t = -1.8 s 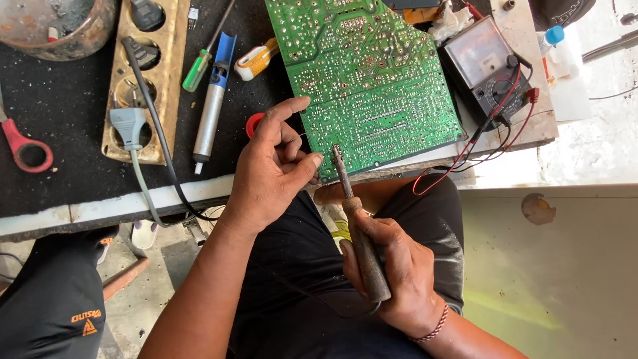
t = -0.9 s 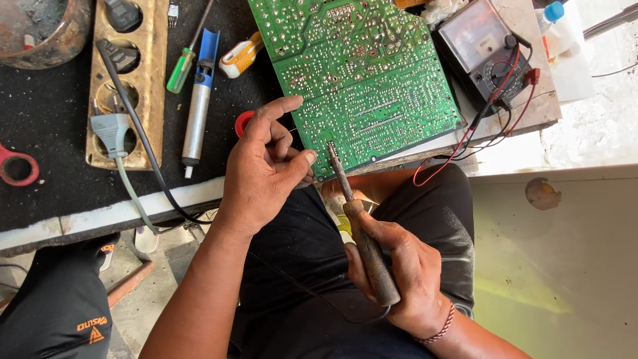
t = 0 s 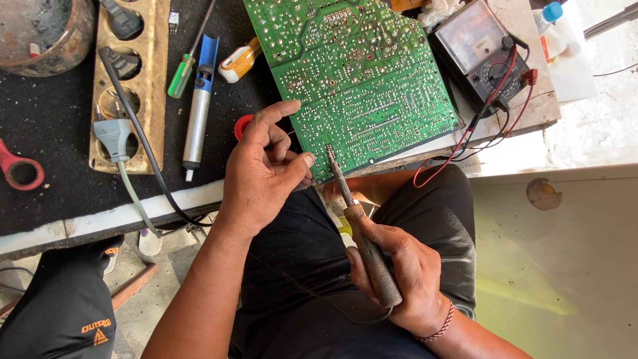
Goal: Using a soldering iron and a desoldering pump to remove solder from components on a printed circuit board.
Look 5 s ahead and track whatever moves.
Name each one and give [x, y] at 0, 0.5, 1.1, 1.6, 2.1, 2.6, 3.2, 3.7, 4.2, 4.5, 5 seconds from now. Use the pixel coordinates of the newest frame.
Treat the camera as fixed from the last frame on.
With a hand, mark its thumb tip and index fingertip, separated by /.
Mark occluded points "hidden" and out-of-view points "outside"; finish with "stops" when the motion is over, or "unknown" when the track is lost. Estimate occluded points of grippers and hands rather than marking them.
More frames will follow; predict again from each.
soldering iron with wooden handle: [363, 232] [363, 235] [364, 235] [369, 239] [417, 243] [428, 234] [432, 230] [412, 217] [398, 212] [394, 214] [388, 217]
blue and silver desoldering pump: [199, 107] [199, 107] [199, 107] [199, 107] [199, 107] [204, 89] [210, 67] [143, 98] [223, 119] [236, 127] [255, 123]
left hand: [309, 157]/[298, 106] [308, 157]/[298, 106] [308, 156]/[298, 106] [308, 156]/[297, 106] [291, 150]/[268, 109] [235, 83]/[220, 46] [191, 105]/[182, 45] [169, 74]/[164, 72] [244, 102]/[250, 98] [260, 110]/[264, 105] [286, 108]/[290, 104]
right hand: [351, 255]/[367, 226] [351, 253]/[366, 225] [353, 254]/[367, 225] [358, 259]/[373, 231] [404, 270]/[428, 235] [417, 261]/[437, 223] [424, 256]/[441, 219] [414, 237]/[414, 204] [401, 237]/[402, 201] [394, 241]/[399, 204] [387, 246]/[393, 208]

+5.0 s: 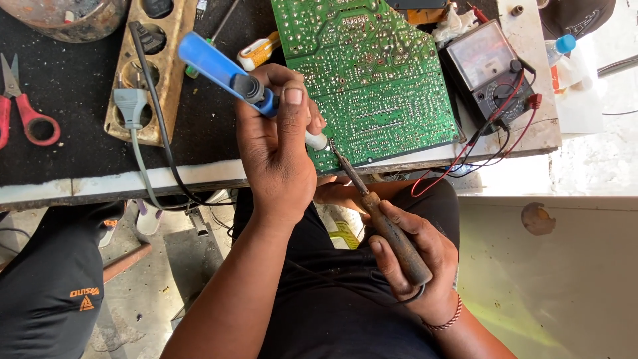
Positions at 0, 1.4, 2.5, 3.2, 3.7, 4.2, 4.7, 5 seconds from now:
soldering iron with wooden handle: [380, 214] [382, 215] [377, 218] [375, 218] [417, 212] [409, 219] [411, 220] [403, 219]
blue and silver desoldering pump: [263, 101] [314, 113] [313, 123] [306, 134] [229, 108] [291, 161] [293, 172] [294, 175]
left hand: [293, 92]/[299, 90] [350, 113]/[346, 111] [351, 123]/[351, 117] [338, 135]/[338, 129] [281, 86]/[267, 77] [319, 157]/[307, 142] [324, 171]/[308, 160] [326, 174]/[308, 165]
right hand: [375, 242]/[385, 207] [379, 241]/[385, 207] [371, 244]/[381, 212] [370, 246]/[380, 213] [409, 241]/[428, 204] [407, 241]/[412, 206] [420, 242]/[419, 209] [413, 239]/[410, 209]

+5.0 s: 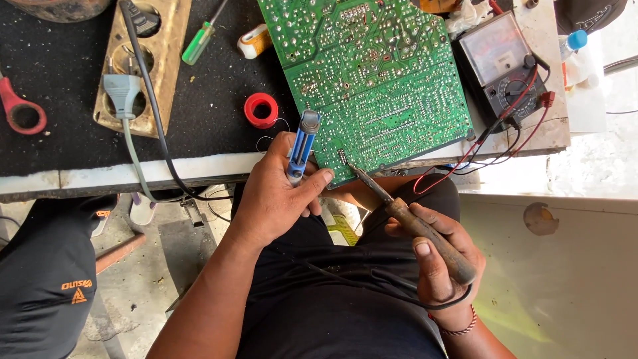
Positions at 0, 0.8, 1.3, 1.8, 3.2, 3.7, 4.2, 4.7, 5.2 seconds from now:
soldering iron with wooden handle: [409, 219] [398, 226] [397, 227] [398, 227] [397, 227] [393, 228] [404, 225] stops
blue and silver desoldering pump: [296, 172] [295, 174] [233, 151] [195, 149] [309, 150] [308, 157] [274, 126] [269, 125] [296, 144]
left hand: [329, 171]/[311, 161] [328, 172]/[311, 159] [250, 164]/[273, 155] [180, 131]/[211, 117] [346, 144]/[344, 150] [340, 153]/[339, 147] [300, 118]/[297, 113] [289, 115]/[289, 107] [326, 140]/[325, 125]
right hand: [420, 241]/[415, 209] [400, 254]/[403, 218] [397, 255]/[401, 219] [399, 255]/[403, 218] [396, 255]/[402, 219] [394, 254]/[398, 220] [407, 250]/[409, 214] [404, 251]/[404, 214] [402, 251]/[404, 216]

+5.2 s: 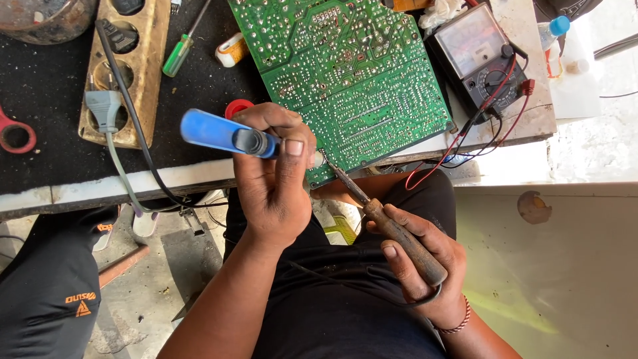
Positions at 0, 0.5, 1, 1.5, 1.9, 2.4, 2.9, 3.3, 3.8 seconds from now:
soldering iron with wooden handle: [385, 220] [384, 220] [378, 225] [387, 220] [387, 219] [385, 217] [389, 209] [388, 205] [393, 191]
blue and silver desoldering pump: [266, 146] [293, 154] [297, 161] [274, 143] [269, 154] [280, 160] [277, 156] [279, 153] [280, 152]
green printed circuit board: [345, 78] [345, 78] [345, 78] [345, 78] [345, 78] [348, 74] [350, 67] [354, 62] [357, 66]
left hand: [294, 139]/[294, 126] [328, 152]/[329, 138] [325, 161]/[325, 141] [307, 141]/[307, 129] [307, 151]/[275, 153] [311, 162]/[287, 131] [303, 150]/[286, 130] [302, 152]/[287, 125] [303, 154]/[286, 123]
right hand: [386, 246]/[387, 211] [386, 244]/[386, 209] [379, 249]/[380, 214] [387, 245]/[388, 209] [388, 244]/[390, 208] [386, 242]/[389, 203] [386, 234]/[394, 194] [386, 230]/[399, 181] [401, 212]/[396, 182]

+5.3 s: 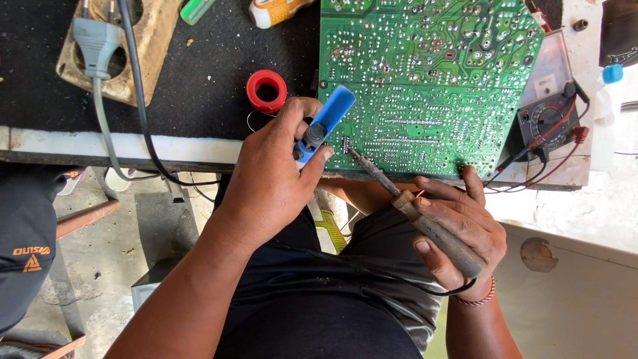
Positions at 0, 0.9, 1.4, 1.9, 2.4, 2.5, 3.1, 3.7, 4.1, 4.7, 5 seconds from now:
soldering iron with wooden handle: [416, 212] [394, 220] [372, 224] [375, 232] [374, 231] [373, 231] [372, 234] [376, 238] stops
blue and silver desoldering pump: [306, 148] [306, 146] [307, 143] [306, 144] [308, 146] [308, 146] [286, 133] [305, 120] [299, 123] [320, 138] [333, 145]
green printed circuit board: [419, 68] [421, 72] [422, 71] [422, 72] [422, 72] [421, 72] [440, 79] stops
left hand: [328, 154]/[320, 120] [331, 154]/[320, 118] [331, 154]/[321, 115] [330, 153]/[321, 119] [328, 153]/[321, 121] [330, 154]/[321, 118] [323, 151]/[326, 114] [343, 133]/[352, 112] [336, 142]/[350, 101] [356, 156]/[361, 139] [365, 164]/[370, 140]
right hand: [421, 239]/[420, 209] [391, 247]/[397, 216] [362, 250]/[379, 223] [367, 271]/[383, 228] [367, 263]/[372, 240] [367, 260]/[371, 241] [364, 264]/[373, 243] stops

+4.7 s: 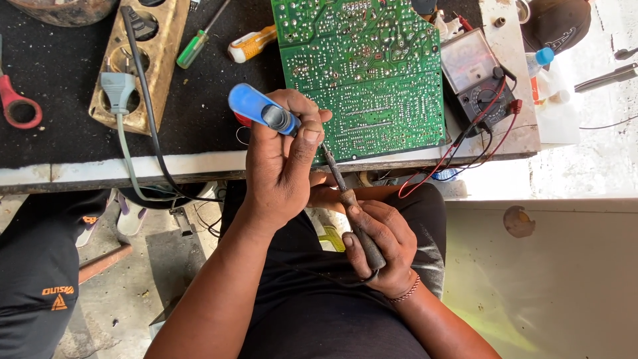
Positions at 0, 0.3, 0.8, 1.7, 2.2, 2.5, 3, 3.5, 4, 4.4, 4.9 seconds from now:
soldering iron with wooden handle: [352, 206] [352, 206] [351, 206] [376, 205] [375, 203] [376, 203] [379, 196] [380, 192] [381, 193] [377, 199] [380, 202]
blue and silver desoldering pump: [282, 121] [293, 126] [331, 137] [260, 94] [249, 92] [231, 89] [261, 129] [270, 132] stops
green printed circuit board: [361, 68] [361, 68] [361, 68] [361, 68] [361, 68] [361, 68] [361, 68] [344, 63] [335, 60] stops
left hand: [310, 130]/[312, 118] [319, 136]/[319, 119] [349, 146]/[351, 135] [281, 93]/[286, 90] [243, 80]/[259, 76] [215, 77]/[235, 71] [292, 121]/[278, 116] [300, 135]/[289, 110] stops
right hand: [349, 235]/[352, 212] [349, 234]/[352, 211] [348, 234]/[353, 211] [377, 235]/[380, 208] [375, 231]/[378, 203] [379, 231]/[380, 203] [387, 221]/[387, 193] [388, 217]/[388, 188] [390, 219]/[390, 192] [386, 227]/[387, 199] [387, 230]/[389, 202]

